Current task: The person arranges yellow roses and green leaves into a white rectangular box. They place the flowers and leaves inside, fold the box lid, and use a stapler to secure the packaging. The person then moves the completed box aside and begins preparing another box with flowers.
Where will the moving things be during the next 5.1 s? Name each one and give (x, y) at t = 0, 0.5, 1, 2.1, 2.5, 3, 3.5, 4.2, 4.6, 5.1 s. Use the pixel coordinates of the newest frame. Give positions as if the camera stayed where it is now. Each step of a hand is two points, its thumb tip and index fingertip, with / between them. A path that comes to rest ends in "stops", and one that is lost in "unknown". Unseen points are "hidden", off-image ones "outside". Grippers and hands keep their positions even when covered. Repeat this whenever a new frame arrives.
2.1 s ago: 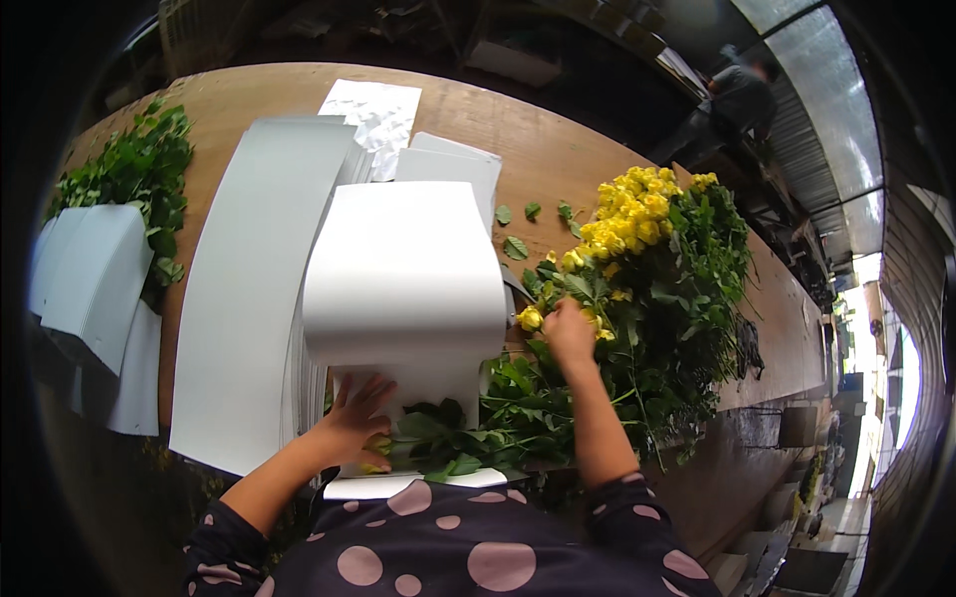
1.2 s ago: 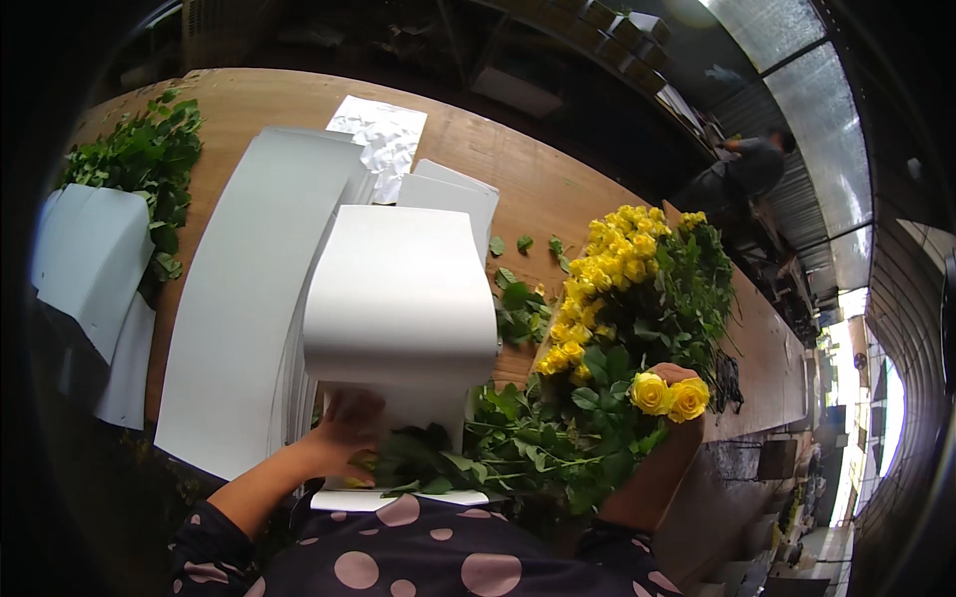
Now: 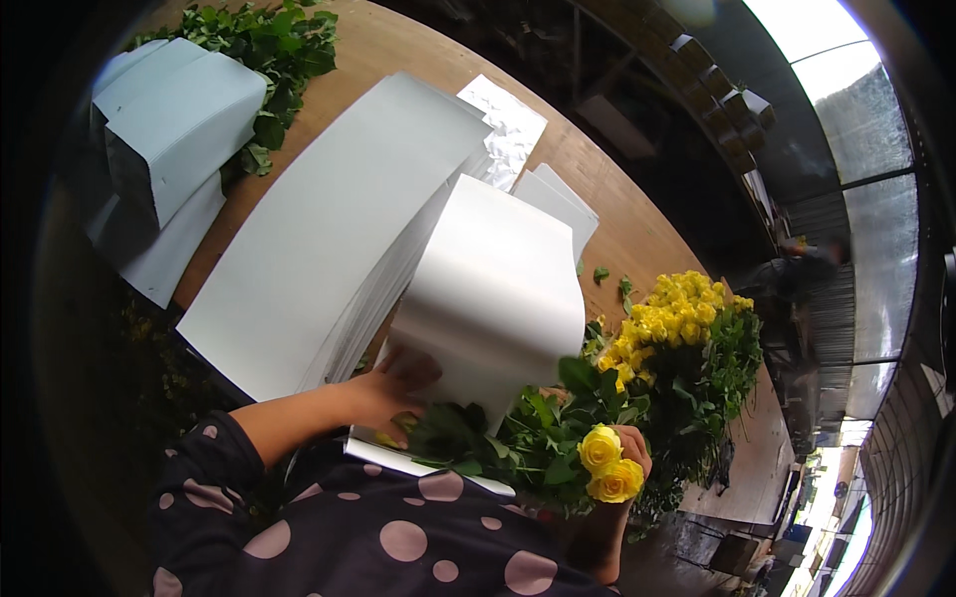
white corrugated wrapping sheet: (481, 331) (482, 315) (480, 315) (480, 312) (487, 312) (482, 312) (482, 310) (484, 305) stops
pair of yellow roses: (605, 463) (472, 426) (427, 384) (410, 378) (406, 380) (394, 382) (392, 382) (392, 375) (399, 379) (403, 378)
yellow rose with leafy stem: hidden hidden hidden hidden hidden (616, 406) (618, 404) (635, 379) (769, 508) (426, 359)
left hand: (403, 446)/(415, 416) (401, 444)/(410, 418) (402, 445)/(419, 416) (392, 431)/(408, 418) (389, 427)/(401, 416) (381, 440)/(393, 412) (384, 442)/(393, 413) (384, 442)/(395, 415) (396, 443)/(405, 415) (401, 444)/(407, 415)
right hand: (581, 451)/(597, 432) (485, 438)/(486, 406) (451, 411)/(454, 400) (439, 385)/(442, 378) (438, 402)/(434, 398) (531, 452)/(531, 449) (626, 415)/(629, 402) (639, 393)/(644, 381) (760, 498)/(760, 494) (452, 373)/(452, 364)

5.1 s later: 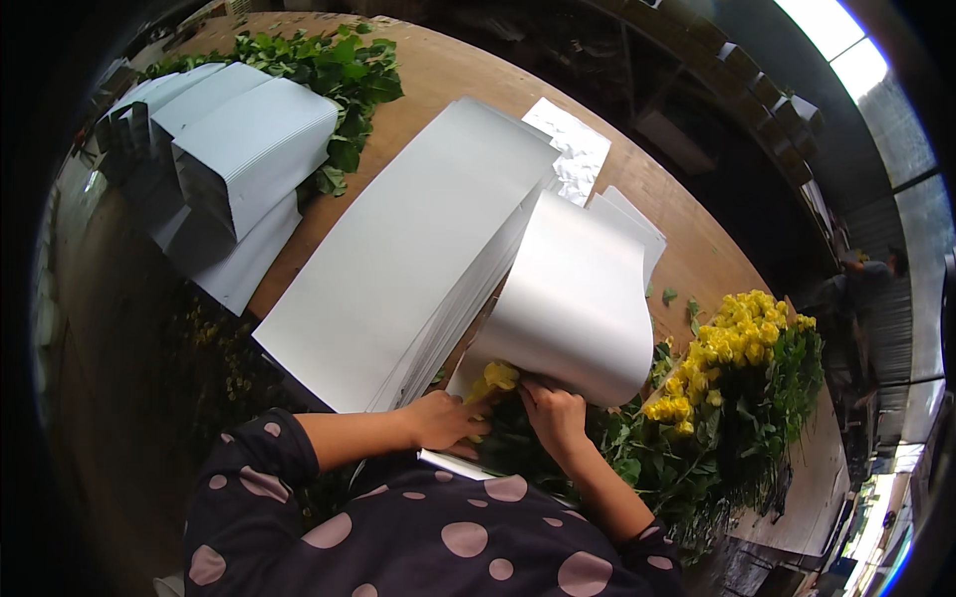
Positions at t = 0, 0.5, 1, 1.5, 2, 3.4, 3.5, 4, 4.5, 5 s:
white corrugated wrapping sheet: (565, 328) (559, 326) (562, 335) (562, 335) (562, 335) (529, 470) (533, 470) (506, 465) (496, 443) (498, 427)
yellow rose with leafy stem: hidden hidden hidden hidden hidden hidden hidden hidden (722, 402) (741, 447)
left hand: (472, 456)/(479, 429) (475, 441)/(497, 412) (479, 415)/(489, 413) (482, 409)/(491, 409) (476, 433)/(491, 412) (478, 415)/(479, 399) (476, 416)/(479, 399) (493, 436)/(490, 438) (459, 479)/(481, 469) (454, 476)/(479, 464)
right hand: (526, 390)/(527, 382) (518, 394)/(520, 378) (517, 394)/(516, 371) (498, 446)/(505, 446) (498, 447)/(502, 447) (498, 419)/(499, 366) (496, 420)/(499, 367) (473, 422)/(483, 375) (713, 403)/(714, 404) (721, 461)/(720, 451)

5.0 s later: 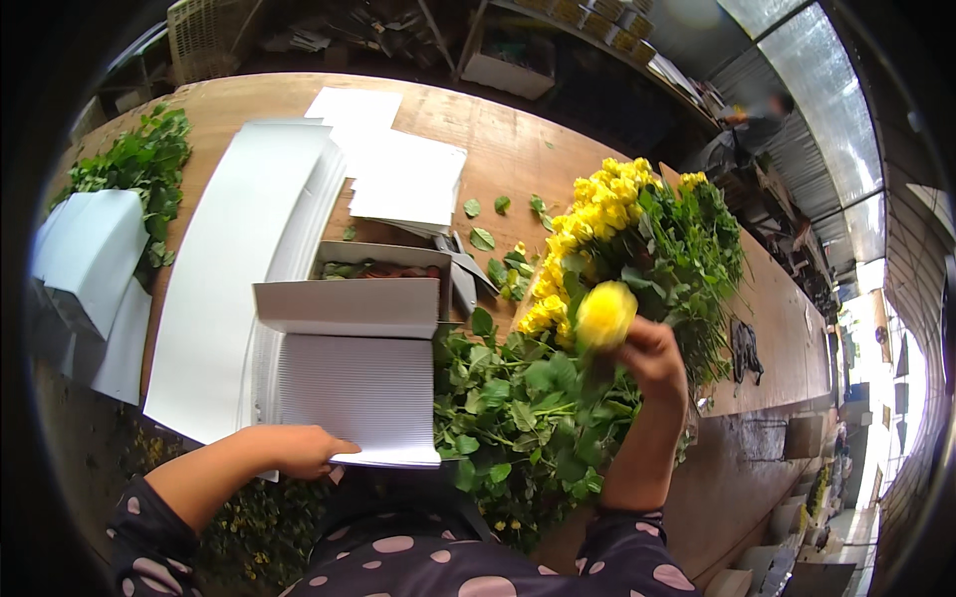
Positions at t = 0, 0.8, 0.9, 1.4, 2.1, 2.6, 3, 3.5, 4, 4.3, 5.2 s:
white corrugated wrapping sheet: (356, 406) (363, 383) (352, 389) (361, 389) (357, 393) (350, 388) (342, 388) (330, 393) (359, 392) stops
yellow rose with leafy stem: (605, 316) (318, 410) (309, 406) stops
yellow rose with leafy stem: hidden hidden hidden (618, 273) (571, 401) (430, 399) (355, 407) (337, 442) (317, 433) (316, 426) (311, 425)
yellow rose with leafy stem: hidden hidden hidden hidden hidden hidden hidden hidden (523, 305) (579, 339) (717, 284)
left hand: (331, 470)/(356, 451) (345, 467)/(355, 465) (339, 472)/(349, 469) (335, 473)/(359, 463) (355, 475)/(364, 472) (356, 473)/(365, 467) (370, 480)/(375, 468) (364, 475)/(355, 448) (346, 461)/(343, 444) (340, 461)/(336, 448) (337, 461)/(332, 450)
right hand: (605, 346)/(598, 335) (370, 408)/(358, 392) (466, 307)/(454, 295) (624, 298)/(617, 290) (564, 401)/(551, 384) (448, 417)/(446, 402) (366, 417)/(373, 383) (370, 439)/(365, 410) (387, 391)/(382, 373) (598, 336)/(595, 325) (693, 292)/(700, 279)

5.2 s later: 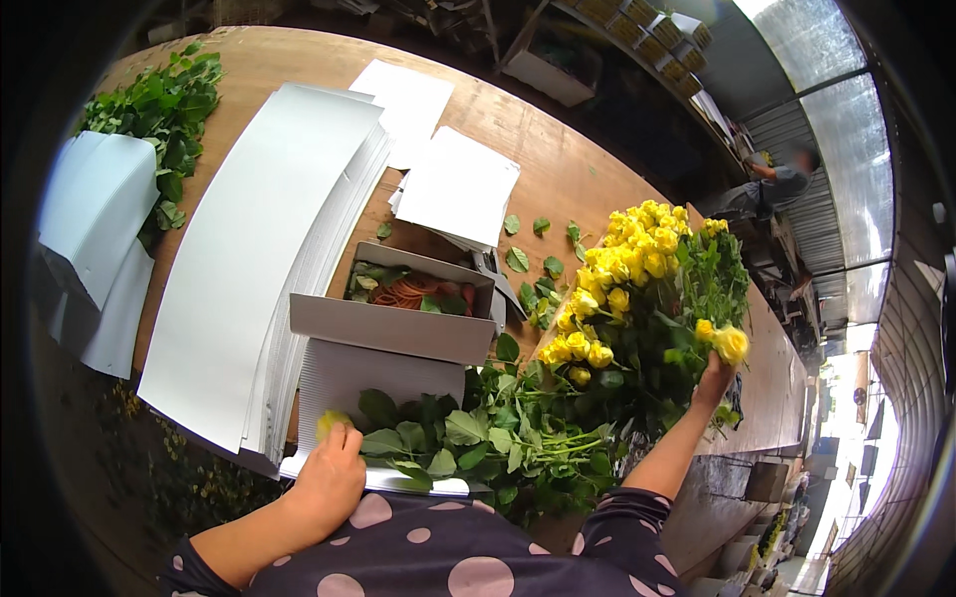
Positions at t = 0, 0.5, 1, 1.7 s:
yellow rose with leafy stem: (729, 345) (579, 305) (812, 332) (572, 353)
right hand: (706, 347)/(714, 336) (599, 320)/(597, 309) (805, 342)/(816, 344) (597, 369)/(596, 370)

